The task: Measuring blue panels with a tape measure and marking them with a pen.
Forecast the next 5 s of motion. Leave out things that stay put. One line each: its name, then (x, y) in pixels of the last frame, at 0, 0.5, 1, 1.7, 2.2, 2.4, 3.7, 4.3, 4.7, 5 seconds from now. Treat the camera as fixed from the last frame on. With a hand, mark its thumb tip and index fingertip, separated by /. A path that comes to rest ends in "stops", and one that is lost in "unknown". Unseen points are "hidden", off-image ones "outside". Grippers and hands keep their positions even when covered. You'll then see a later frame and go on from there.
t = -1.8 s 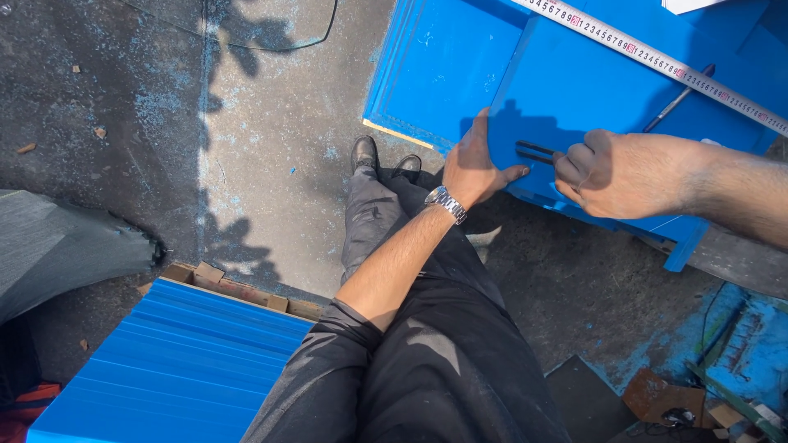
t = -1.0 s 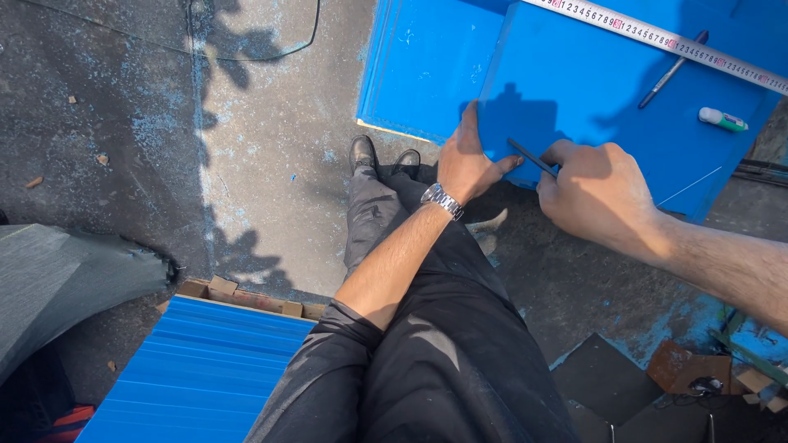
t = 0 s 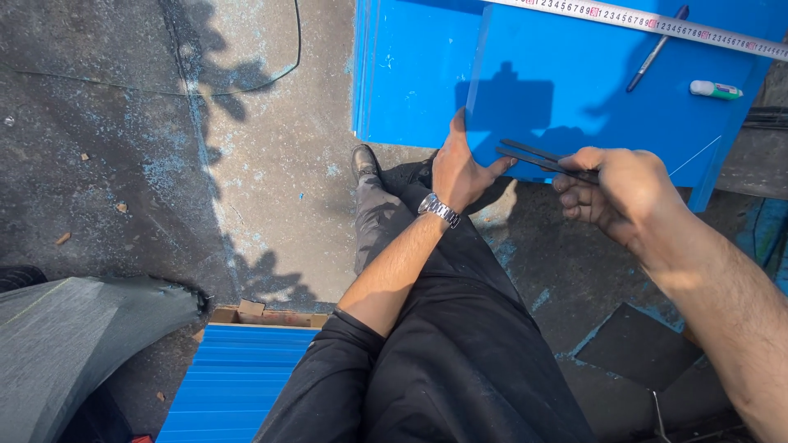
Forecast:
dark metal divider compass: (554, 162) (625, 188) (640, 163) (668, 149) (668, 149) (668, 149) (657, 130) outside outside outside
green and white correction pen: (715, 90) (715, 90) (715, 90) (715, 90) (715, 90) (715, 90) (710, 94) (727, 83) (737, 28) outside
blue and silver marker pen: (656, 49) (656, 49) (656, 49) (656, 49) (656, 49) (656, 49) (656, 49) (656, 49) (656, 49) (690, 4)
left hand: (511, 160)/(461, 106) (463, 185)/(437, 143) (473, 261)/(448, 253) (667, 270)/(645, 255) outside outside/(782, 169) (671, 144)/(644, 122) outside outside (678, 33)/(687, 6)
right hand: (579, 156)/(565, 162) (616, 210)/(634, 188) (616, 196)/(645, 171) (695, 216)/(719, 198) (702, 247)/(703, 239) (780, 197)/(776, 190) (719, 102)/(740, 60) (739, 92)/(753, 73) (757, 37)/(760, 24) outside

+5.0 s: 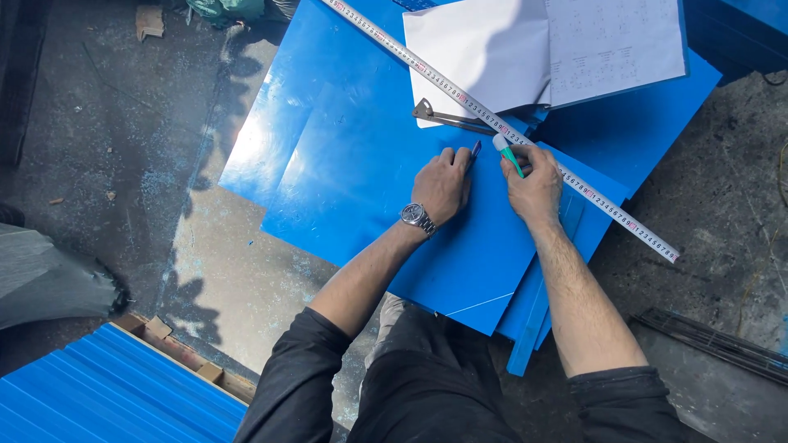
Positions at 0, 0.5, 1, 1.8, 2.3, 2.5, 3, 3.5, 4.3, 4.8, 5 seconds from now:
green and white correction pen: (508, 155) (493, 138) stops
blue and silver marker pen: (470, 160) (462, 211) (480, 123) (472, 118) stops
blue panel with white diagonal corner line: (406, 212) (406, 212) (407, 210) (413, 223) (467, 316) (528, 360) outside outside outside outside outside
left hand: (464, 180)/(463, 160) (463, 216)/(460, 201) (471, 117)/(473, 115) (282, 167)/(287, 176) (339, 273)/(342, 271) (422, 304)/(417, 297) outside/(651, 432) outside outside outside outside
right hand: (504, 162)/(513, 150) (506, 222)/(503, 220) (517, 302)/(525, 300) (548, 274)/(536, 281) (626, 397)/(616, 392) outside outside outside outside outside outside

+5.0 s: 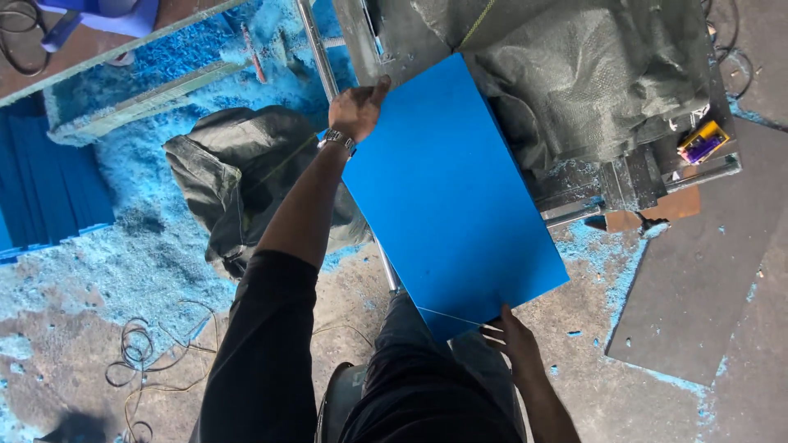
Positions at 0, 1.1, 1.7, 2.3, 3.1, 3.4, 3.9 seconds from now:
blue panel with white diagonal corner line: (446, 197) (434, 143) stops
left hand: (384, 78)/(383, 107) (422, 416)/(427, 411) outside outside outside outside outside
right hand: (509, 309)/(488, 319) (471, 338)/(476, 328) outside outside outside outside outside

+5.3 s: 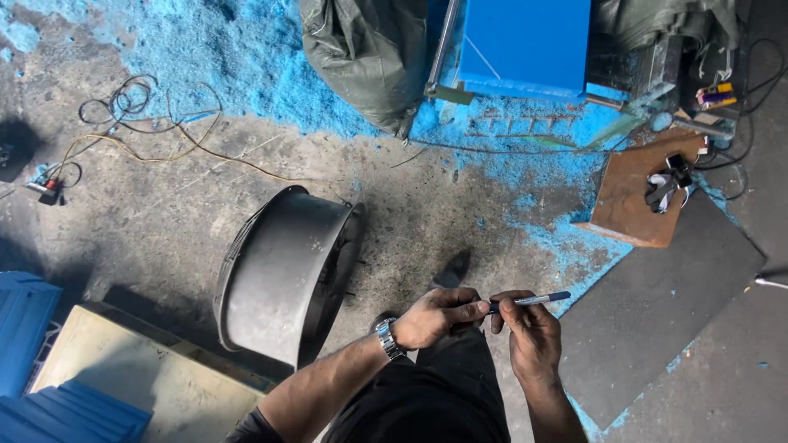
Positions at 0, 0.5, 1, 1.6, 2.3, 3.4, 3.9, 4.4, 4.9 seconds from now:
blue and silver marker pen: (527, 302) (722, 28) outside outside outside outside stops
left hand: (482, 308)/(474, 323) (494, 119)/(495, 127) (517, 42)/(510, 44) (516, 11)/(510, 18) (514, 16)/(509, 22) stops
right hand: (508, 308)/(501, 308) (692, 42)/(699, 29) outside outside (499, 3)/outside (493, 0)/outside stops

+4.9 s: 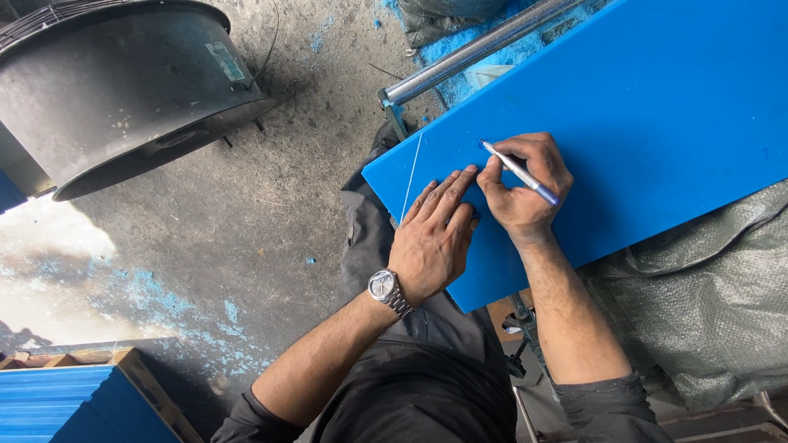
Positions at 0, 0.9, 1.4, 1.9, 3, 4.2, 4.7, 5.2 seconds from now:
blue and silver marker pen: (520, 172) (530, 183) (753, 117) outside outside outside outside outside
left hand: (476, 218)/(469, 210) (474, 218)/(469, 211) (617, 182)/(607, 173) (716, 87)/(703, 75) (720, 80)/(707, 70) (733, 47)/(720, 40) (733, 43)/(721, 37) (717, 61)/(720, 43)
right hand: (498, 153)/(496, 149) (506, 161)/(505, 161) (738, 87)/(742, 86) (770, 21)/(787, 2) (783, 18)/outside (775, 13)/outside (776, 8)/outside outside

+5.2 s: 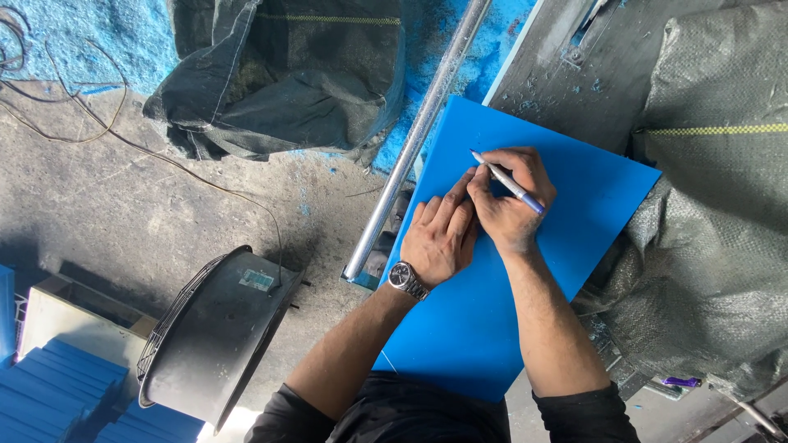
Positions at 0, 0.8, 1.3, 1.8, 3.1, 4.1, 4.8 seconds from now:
blue and silver marker pen: (507, 182) (514, 190) (508, 188) (629, 251) (637, 242) (639, 230) (634, 235)
left hand: (482, 218)/(475, 205) (477, 210)/(473, 201) (476, 211)/(472, 199) (493, 219)/(488, 209) (598, 243)/(589, 235) stops
right hand: (486, 163)/(483, 153) (494, 172)/(490, 162) (487, 171)/(482, 161) (609, 231)/(614, 224) (621, 219)/(631, 211) (625, 206)/(633, 197) (616, 212)/(627, 204)

